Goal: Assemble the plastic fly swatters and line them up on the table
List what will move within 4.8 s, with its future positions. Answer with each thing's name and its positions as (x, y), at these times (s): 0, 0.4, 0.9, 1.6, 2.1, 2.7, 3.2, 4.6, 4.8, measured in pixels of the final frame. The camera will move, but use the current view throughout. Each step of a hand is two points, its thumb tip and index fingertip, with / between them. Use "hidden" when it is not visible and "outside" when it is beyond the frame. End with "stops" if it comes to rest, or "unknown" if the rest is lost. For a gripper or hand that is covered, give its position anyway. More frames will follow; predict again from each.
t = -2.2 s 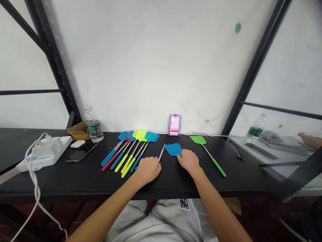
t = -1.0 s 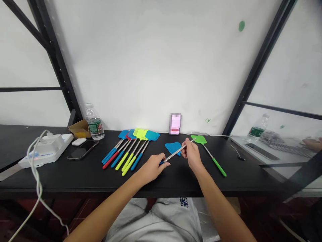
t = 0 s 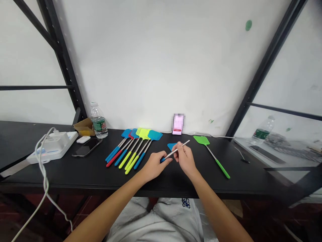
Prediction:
blue fly swatter head: (172, 146) (172, 146) (176, 148) (176, 154) (176, 154) (174, 146) (174, 150) (182, 139) (182, 138)
metal swatter handle with blue grip: (168, 156) (167, 152) (164, 152) (163, 152) (164, 151) (162, 151) (163, 151) (153, 148) (153, 148)
left hand: (171, 159)/(165, 164) (168, 154)/(165, 162) (165, 153)/(163, 160) (164, 153)/(162, 160) (165, 153)/(162, 159) (163, 152)/(161, 159) (163, 154)/(161, 159) (152, 150)/(152, 152) (152, 151)/(152, 153)
right hand: (179, 142)/(173, 151) (185, 139)/(177, 149) (182, 155)/(183, 155) (178, 152)/(183, 152) (175, 162)/(185, 155) (179, 153)/(184, 155) (169, 151)/(177, 145) (184, 131)/(186, 139) (183, 131)/(185, 139)

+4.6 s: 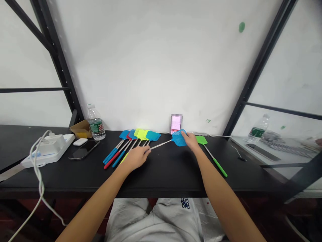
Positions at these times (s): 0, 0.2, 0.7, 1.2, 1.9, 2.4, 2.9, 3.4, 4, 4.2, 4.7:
blue fly swatter head: (180, 138) (180, 138) (179, 139) (178, 142) (179, 138) (178, 138) (180, 129) (186, 133) (186, 132) (187, 131) (190, 130)
right hand: (182, 131)/(184, 139) (181, 131)/(183, 139) (180, 132)/(182, 139) (179, 137)/(182, 143) (180, 132)/(181, 138) (180, 132)/(180, 137) (191, 125)/(185, 133) (170, 133)/(171, 143) (168, 134)/(174, 143) (169, 134)/(176, 142) (173, 132)/(180, 140)

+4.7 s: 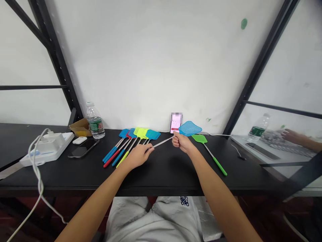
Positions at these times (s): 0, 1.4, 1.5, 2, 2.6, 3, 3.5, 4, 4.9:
blue fly swatter head: (190, 128) (187, 135) (185, 137) (186, 140) (185, 140) (185, 140) (184, 141) (184, 126) (191, 132)
left hand: (154, 149)/(153, 153) (147, 147)/(146, 149) (148, 148)/(147, 150) (148, 150)/(147, 152) (148, 150)/(148, 152) (148, 150)/(147, 152) (149, 150)/(148, 152) (148, 146)/(146, 149) (152, 149)/(149, 154)
right hand: (173, 131)/(179, 139) (196, 130)/(194, 133) (194, 130)/(192, 133) (191, 133)/(190, 135) (187, 132)/(191, 134) (187, 132)/(190, 134) (186, 132)/(191, 133) (194, 131)/(192, 134) (181, 131)/(180, 137)

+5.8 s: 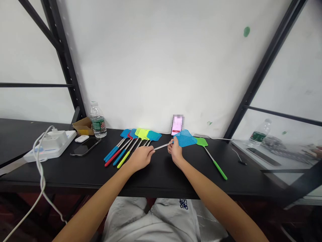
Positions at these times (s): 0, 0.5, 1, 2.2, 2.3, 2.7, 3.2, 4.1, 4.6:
blue fly swatter head: (185, 138) (184, 138) (183, 135) (181, 131) (180, 130) (192, 119) (225, 108) (210, 140) (209, 141)
metal swatter handle with blue grip: (154, 149) (155, 149) (155, 148) (156, 147) (156, 147) (167, 141) (224, 140) (226, 160) (226, 160)
left hand: (154, 151)/(152, 156) (154, 152)/(153, 155) (155, 151)/(154, 154) (153, 152)/(156, 147) (153, 153)/(156, 148) (156, 154)/(156, 152) (156, 154)/(154, 156) stops
right hand: (174, 136)/(173, 144) (172, 136)/(171, 144) (158, 143)/(162, 152) (153, 150)/(155, 154) (152, 151)/(154, 154) (165, 141)/(165, 142) (222, 141)/(223, 142) (226, 161)/(228, 164) (225, 161)/(227, 163)

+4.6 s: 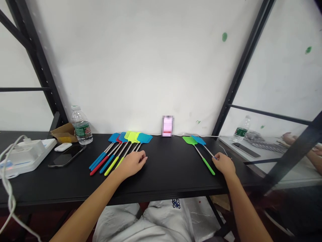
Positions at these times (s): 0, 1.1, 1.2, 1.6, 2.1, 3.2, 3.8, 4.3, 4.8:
blue fly swatter head: (145, 138) (145, 138) (145, 138) (145, 138) (145, 138) (144, 139) (160, 126) (169, 131) (173, 135)
metal swatter handle with blue grip: (137, 149) (137, 149) (137, 149) (137, 149) (137, 149) (133, 158) (137, 153) (145, 155) (144, 154)
left hand: (147, 157)/(144, 161) (140, 154)/(137, 157) (137, 154)/(134, 156) (135, 155)/(133, 155) (135, 156)/(132, 156) (136, 157)/(132, 160) (144, 153)/(139, 156) (147, 157)/(143, 159) (145, 155)/(144, 158)
right hand: (214, 158)/(215, 160) (211, 157)/(213, 160) (211, 157)/(214, 160) (212, 156)/(214, 160) (212, 155)/(214, 159) (213, 156)/(215, 160) (187, 149)/(190, 155) (155, 139)/(153, 148) (159, 138)/(159, 146)

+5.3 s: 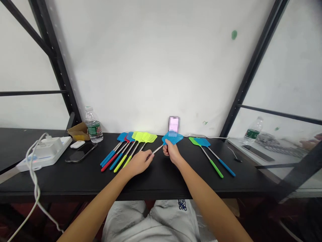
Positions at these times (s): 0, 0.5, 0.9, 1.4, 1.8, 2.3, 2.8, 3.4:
blue fly swatter head: (173, 138) (159, 143) (159, 143) (174, 140) (168, 143) (169, 145) stops
metal swatter handle with blue grip: (152, 153) (140, 179) (137, 177) (138, 177) (137, 176) (139, 175) (139, 175) (152, 151)
left hand: (154, 155)/(151, 160) (155, 155)/(150, 163) (153, 155)/(150, 161) (151, 152)/(145, 159) (151, 152)/(146, 159) (151, 150)/(148, 158) (152, 148)/(152, 154) (154, 153)/(152, 158)
right hand: (165, 139)/(168, 146) (153, 146)/(157, 155) (152, 147)/(155, 154) (168, 144)/(170, 148) (172, 146)/(173, 150) (149, 161)/(151, 165) (145, 163)/(147, 167) (157, 144)/(157, 147)

